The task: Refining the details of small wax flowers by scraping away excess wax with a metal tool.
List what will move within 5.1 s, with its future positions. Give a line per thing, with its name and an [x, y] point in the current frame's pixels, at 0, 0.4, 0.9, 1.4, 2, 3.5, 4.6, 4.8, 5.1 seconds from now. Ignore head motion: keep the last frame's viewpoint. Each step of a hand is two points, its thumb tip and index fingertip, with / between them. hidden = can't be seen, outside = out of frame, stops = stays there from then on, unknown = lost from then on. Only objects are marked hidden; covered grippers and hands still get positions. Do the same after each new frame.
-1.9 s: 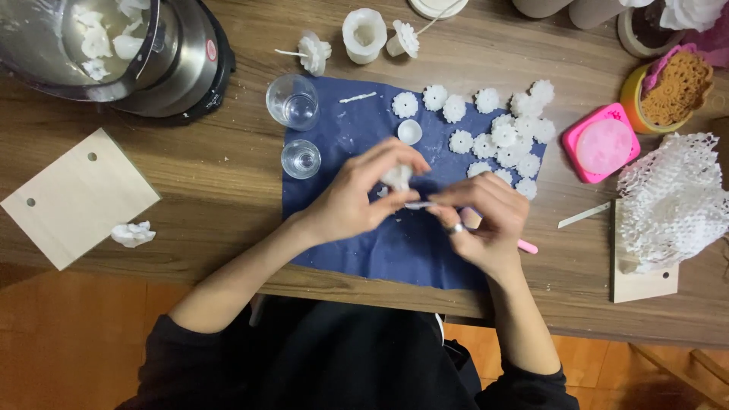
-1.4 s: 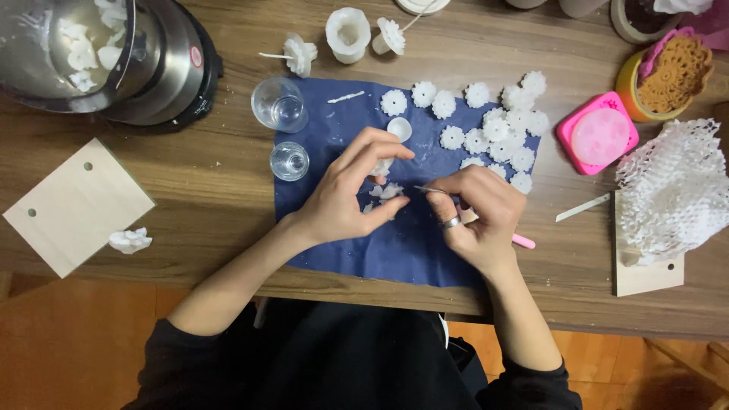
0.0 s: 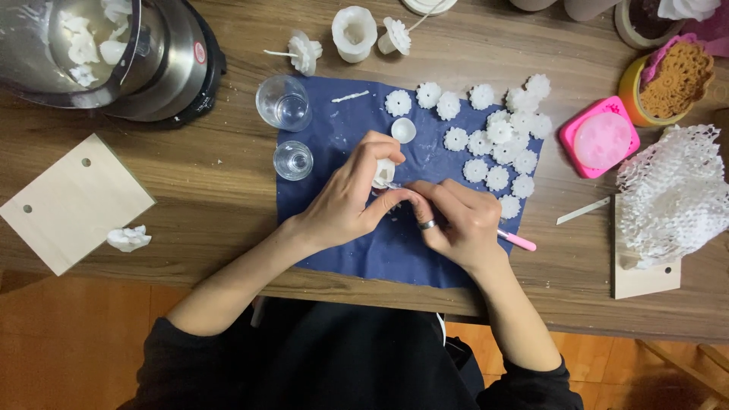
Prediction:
white cup-shaped wax flower: [383, 173] [382, 177] [383, 187] [372, 193] [385, 164] [384, 193] [375, 180] [379, 178] [378, 185]
thin metal scraping tool: [401, 188] [400, 190] [398, 195] [413, 200] [417, 182] [426, 194] [407, 198] stops
left hand: [408, 188]/[402, 158] [412, 192]/[403, 161] [409, 194]/[398, 180] [400, 189]/[391, 191] [403, 180]/[407, 143] [409, 210]/[402, 175] [395, 187]/[397, 177] [408, 209]/[399, 169] [409, 197]/[397, 181]
right hand: [413, 193]/[409, 191] [416, 198]/[409, 195] [425, 198]/[414, 197] [429, 196]/[417, 194] [437, 184]/[423, 185] [441, 193]/[436, 195] [415, 198]/[410, 197] [417, 197]/[412, 196] [423, 198]/[414, 200]

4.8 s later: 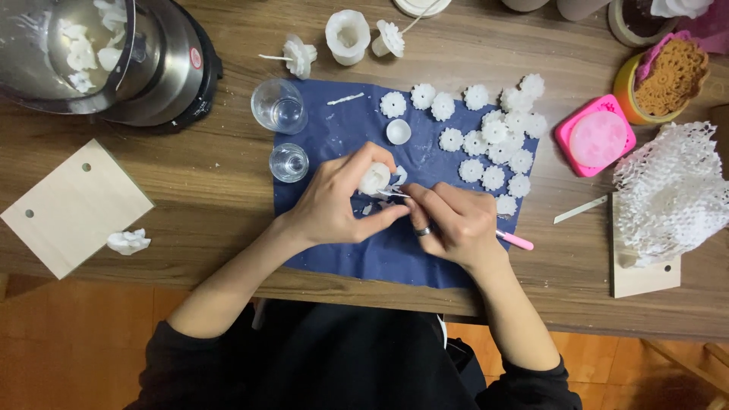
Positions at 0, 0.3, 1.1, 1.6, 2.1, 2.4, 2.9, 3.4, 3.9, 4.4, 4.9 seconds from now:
white cup-shaped wax flower: [374, 179] [373, 186] [369, 205] [370, 214] [371, 204] [384, 181] [370, 201] [365, 219] [369, 213] stops
thin metal scraping tool: [403, 196] [401, 194] [409, 207] [404, 207] [410, 207] [418, 193] [404, 205] [396, 209] [408, 205] [417, 203] [419, 191]
left hand: [403, 209]/[393, 170] [403, 197]/[391, 182] [404, 205]/[384, 213] [396, 212]/[377, 225] [393, 214]/[385, 183] [407, 197]/[412, 161] [400, 212]/[390, 201] [394, 216]/[382, 216] [395, 204]/[386, 211] [395, 212]/[399, 203] [383, 221]/[417, 170]
right hand: [412, 198]/[407, 197] [417, 198]/[409, 200] [430, 210]/[410, 201] [432, 210]/[410, 197] [415, 204]/[407, 203] [420, 194]/[415, 187] [408, 207]/[402, 202] [403, 212]/[399, 207] [413, 201]/[408, 201] [422, 195]/[414, 199] [423, 192]/[421, 189]

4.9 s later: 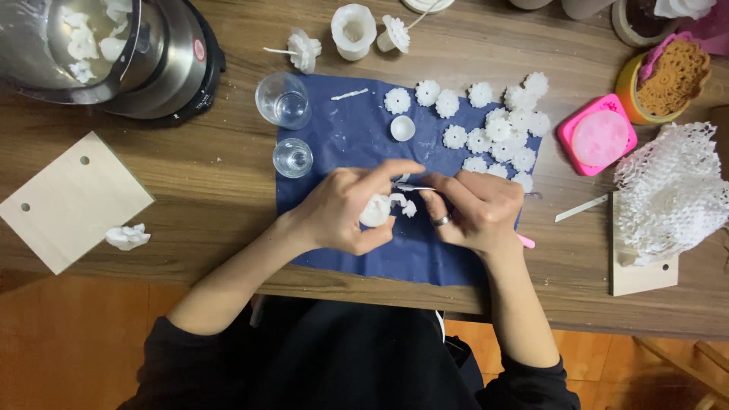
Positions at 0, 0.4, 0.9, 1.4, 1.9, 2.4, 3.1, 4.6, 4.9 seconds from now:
white cup-shaped wax flower: [375, 210] [376, 191] [387, 178] [388, 174] [381, 179] [378, 175] [379, 184] [379, 172] [373, 175]
thin metal scraping tool: [424, 188] [436, 198] [416, 192] [416, 188] [419, 187] [421, 186] [416, 190] [414, 183] [407, 186]
left hand: [388, 217]/[423, 166] [395, 196]/[389, 182] [402, 182]/[414, 162] [408, 198]/[404, 157] [407, 185]/[395, 171] [397, 183]/[393, 168] [395, 192]/[396, 186] [405, 199]/[400, 165] [406, 188]/[389, 174]
right hand: [428, 189]/[426, 186] [433, 202]/[433, 193] [420, 191]/[415, 181] [416, 191]/[415, 190] [429, 186]/[425, 190] [420, 184]/[420, 192] [422, 188]/[422, 193] [415, 185]/[409, 186] [411, 190]/[403, 189]

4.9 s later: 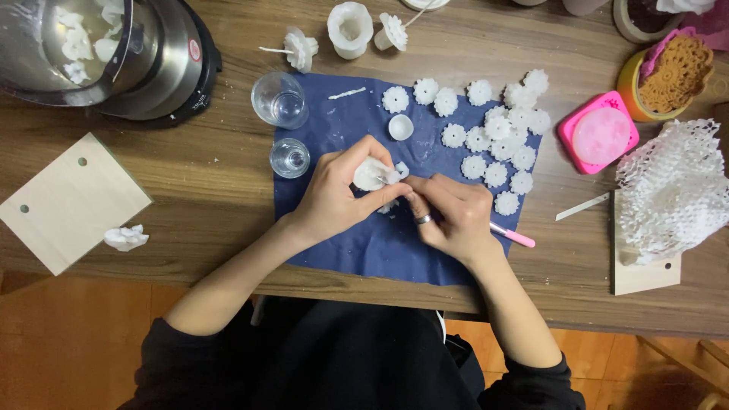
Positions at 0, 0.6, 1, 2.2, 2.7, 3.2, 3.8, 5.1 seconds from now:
white cup-shaped wax flower: [370, 174] [368, 184] [365, 188] [370, 183] [377, 197] [377, 179] [378, 160] [377, 162]
thin metal scraping tool: [406, 186] [398, 184] [402, 186] [394, 191] [403, 189] [423, 196] [427, 193] [412, 181]
left hand: [404, 188]/[387, 173] [402, 184]/[380, 180] [399, 181]/[379, 185] [401, 189]/[385, 183] [394, 190]/[393, 187] [387, 200]/[405, 157] [377, 158]/[396, 139] [370, 152]/[397, 136]
right hand: [409, 189]/[401, 188] [410, 189]/[404, 189] [412, 188]/[408, 189] [409, 192]/[406, 194] [410, 190]/[406, 191] [414, 195]/[424, 196] [405, 194]/[435, 199] [416, 183]/[415, 187]

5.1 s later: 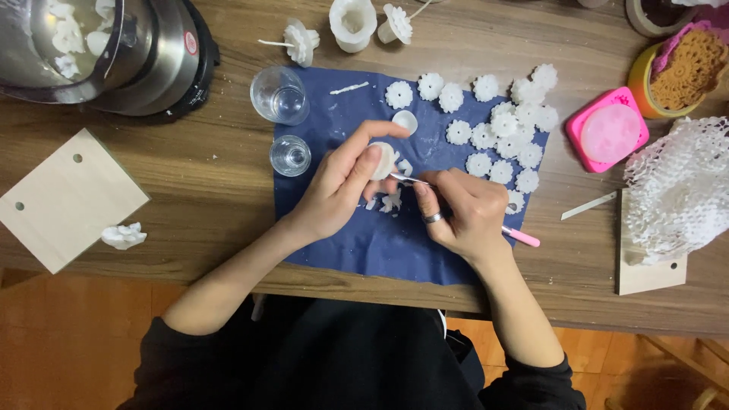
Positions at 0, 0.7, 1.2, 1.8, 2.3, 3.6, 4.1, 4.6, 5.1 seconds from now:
white cup-shaped wax flower: [380, 161] [382, 166] [385, 180] [382, 177] [375, 180] [380, 191] [381, 195] stops
thin metal scraping tool: [416, 180] [399, 187] [413, 194] [409, 191] [411, 191] stops
left hand: [374, 151]/[401, 134] [409, 191]/[400, 151] [408, 194]/[403, 169] [411, 195]/[397, 167] [410, 191]/[393, 176] [404, 191]/[396, 190] [403, 195]/[398, 197] [402, 197]/[399, 199] [401, 199]/[400, 203]
right hand: [420, 183]/[419, 186] [413, 192]/[410, 190] [421, 194]/[417, 194] [414, 196]/[407, 197] [421, 191]/[418, 194] [428, 185]/[424, 194] [425, 185]/[425, 194] stops

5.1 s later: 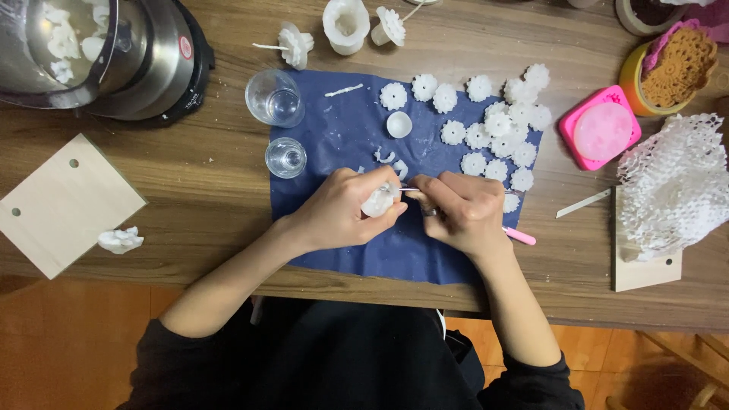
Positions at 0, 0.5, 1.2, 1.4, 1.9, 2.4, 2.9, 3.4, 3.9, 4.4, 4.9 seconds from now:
white cup-shaped wax flower: [378, 199] [378, 171] [371, 199] [367, 207] [381, 178] [371, 182] [373, 190] [371, 200] [367, 204] [364, 200] [364, 198]
thin metal scraping tool: [411, 189] [414, 179] [406, 201] [402, 203] [412, 187] [403, 195] [407, 200] [395, 204] [394, 203] [384, 193] [392, 187]
left hand: [396, 200]/[396, 203] [402, 184]/[400, 154] [405, 191]/[387, 199] [397, 195]/[379, 207] [403, 195]/[401, 159] [408, 198]/[385, 173] [408, 206]/[393, 183] [411, 206]/[384, 200] [409, 200]/[372, 212] [408, 192]/[375, 200] [403, 186]/[372, 196]
right hand: [417, 183]/[416, 193] [418, 181]/[411, 179] [419, 194]/[409, 193] [417, 195]/[406, 194] [424, 188]/[415, 175] [407, 199]/[401, 191] [409, 203]/[403, 196] [414, 202]/[408, 201] [422, 203]/[410, 198] [416, 194]/[407, 194] [411, 189]/[403, 190]

